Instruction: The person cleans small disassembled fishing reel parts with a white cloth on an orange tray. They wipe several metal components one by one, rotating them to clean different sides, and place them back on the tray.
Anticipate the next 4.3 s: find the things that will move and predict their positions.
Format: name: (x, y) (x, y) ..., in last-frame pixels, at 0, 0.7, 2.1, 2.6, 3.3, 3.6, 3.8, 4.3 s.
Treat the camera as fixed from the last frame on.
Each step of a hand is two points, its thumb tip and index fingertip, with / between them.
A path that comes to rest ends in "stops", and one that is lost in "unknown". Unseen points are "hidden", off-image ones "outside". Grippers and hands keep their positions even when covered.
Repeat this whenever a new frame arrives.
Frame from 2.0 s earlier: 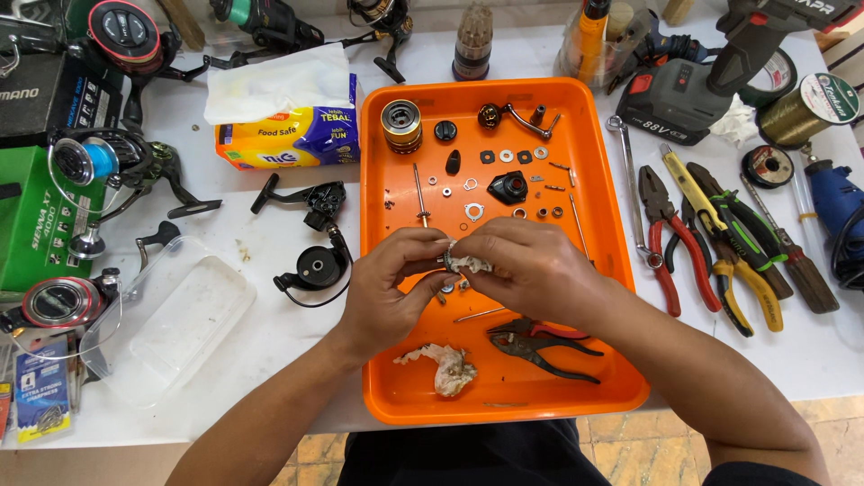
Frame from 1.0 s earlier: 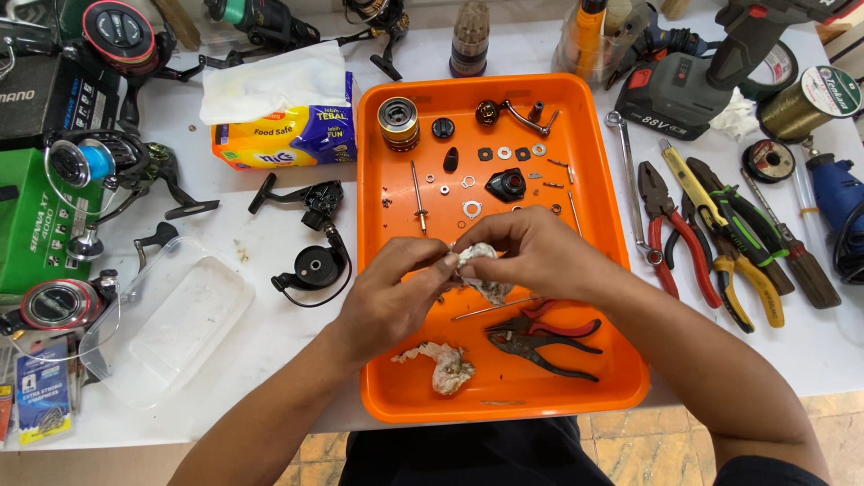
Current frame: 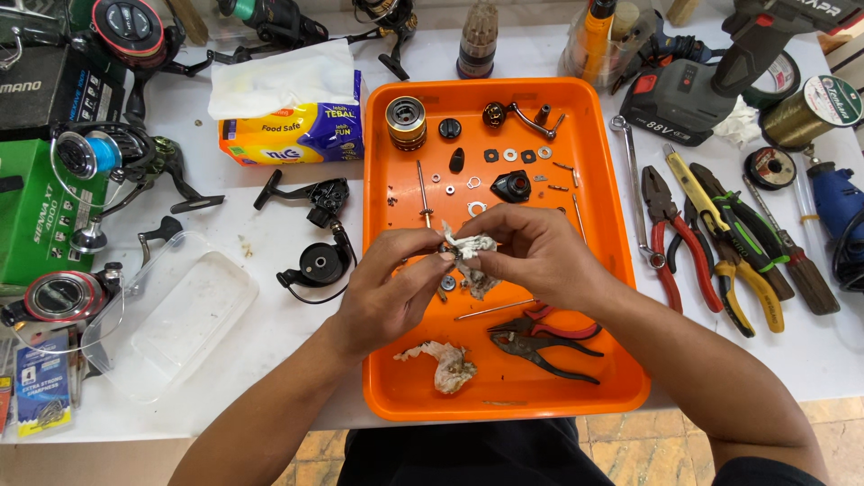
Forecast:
crumpled stained white cloth: (474, 261) (481, 255) (506, 233) (487, 338) (473, 244) (464, 254) (467, 261) (467, 261)
left hand: (447, 265)/(455, 255) (455, 276)/(439, 226) (444, 270)/(438, 227) (442, 271)/(436, 233) (449, 266)/(432, 227) (444, 256)/(431, 227) (449, 263)/(440, 238) (451, 271)/(444, 244)
right hand: (470, 260)/(459, 234) (471, 267)/(460, 252) (483, 244)/(481, 235) (465, 358)/(445, 354) (478, 253)/(463, 208) (487, 247)/(459, 224) (475, 259)/(459, 233) (480, 259)/(470, 243)

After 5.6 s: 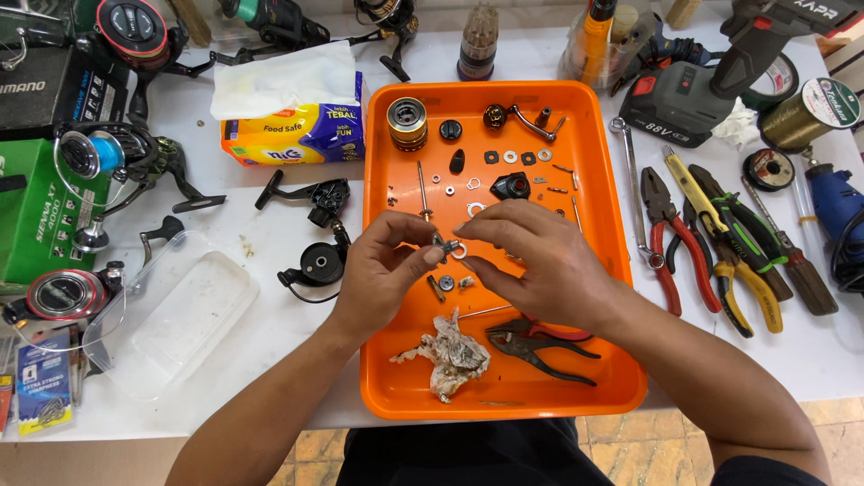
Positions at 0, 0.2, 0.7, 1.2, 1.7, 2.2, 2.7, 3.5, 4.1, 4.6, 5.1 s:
left hand: (439, 251)/(431, 229) (452, 265)/(439, 242) (460, 271)/(445, 246) (457, 268)/(438, 246) (462, 270)/(444, 250) (460, 271)/(444, 251) (461, 269)/(448, 250) (455, 267)/(439, 243) (446, 258)/(432, 233) (446, 261)/(429, 223) (443, 264)/(428, 221)
right hand: (466, 252)/(455, 231) (462, 258)/(450, 249) (476, 250)/(464, 244) (467, 258)/(456, 240) (464, 260)/(455, 245) (464, 259)/(453, 243) (466, 259)/(452, 245) (460, 254)/(457, 241) (481, 236)/(463, 235) (462, 252)/(458, 235) (473, 246)/(469, 228)

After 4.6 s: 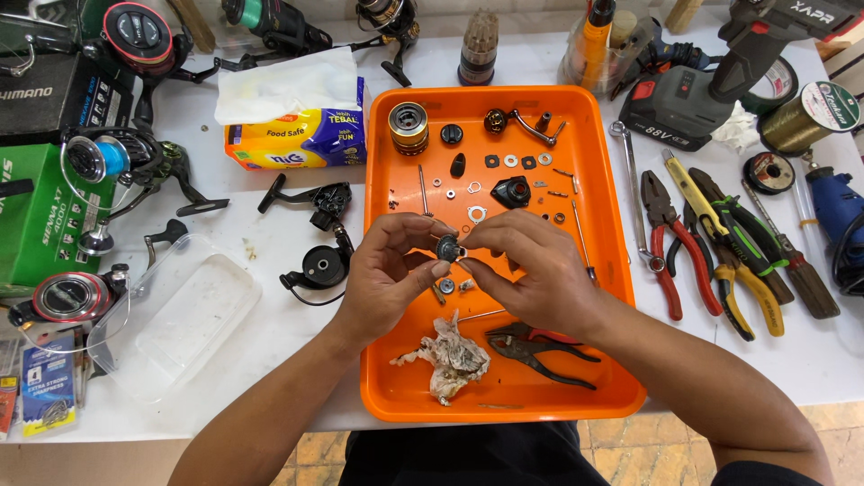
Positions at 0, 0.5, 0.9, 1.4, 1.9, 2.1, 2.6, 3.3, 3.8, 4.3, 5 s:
small metal drive gear with shaft: (450, 250) (454, 254) (461, 266) (475, 283) (470, 276) (471, 280) (471, 282) (462, 282) (461, 284) (456, 276) (469, 291)
left hand: (446, 264)/(430, 226) (443, 267)/(428, 225) (454, 281)/(438, 230) (465, 296)/(459, 245) (462, 292)/(452, 236) (463, 294)/(453, 237) (463, 299)/(454, 238) (444, 282)/(447, 223) (443, 280)/(449, 222) (442, 284)/(444, 217) (461, 306)/(458, 230)
right hand: (462, 255)/(458, 238) (473, 249)/(469, 232) (471, 251)/(464, 246) (485, 275)/(479, 264) (493, 253)/(479, 252) (485, 269)/(482, 260) (491, 266)/(481, 263) (476, 278)/(470, 277) (476, 280)/(476, 279) (488, 281)/(492, 288) (481, 285)/(485, 279)

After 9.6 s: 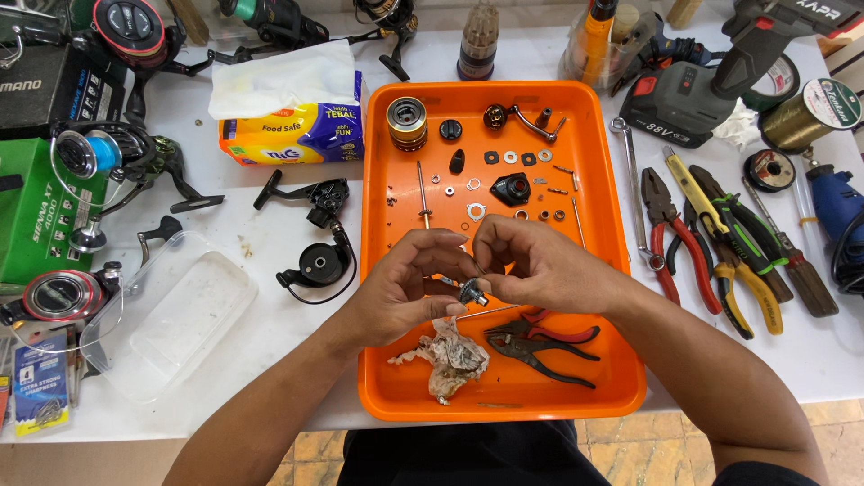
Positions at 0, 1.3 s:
small metal drive gear with shaft: (471, 290) (455, 272)
left hand: (465, 309)/(465, 238) (443, 284)/(439, 215)
right hand: (481, 283)/(477, 272) (488, 238)/(474, 243)

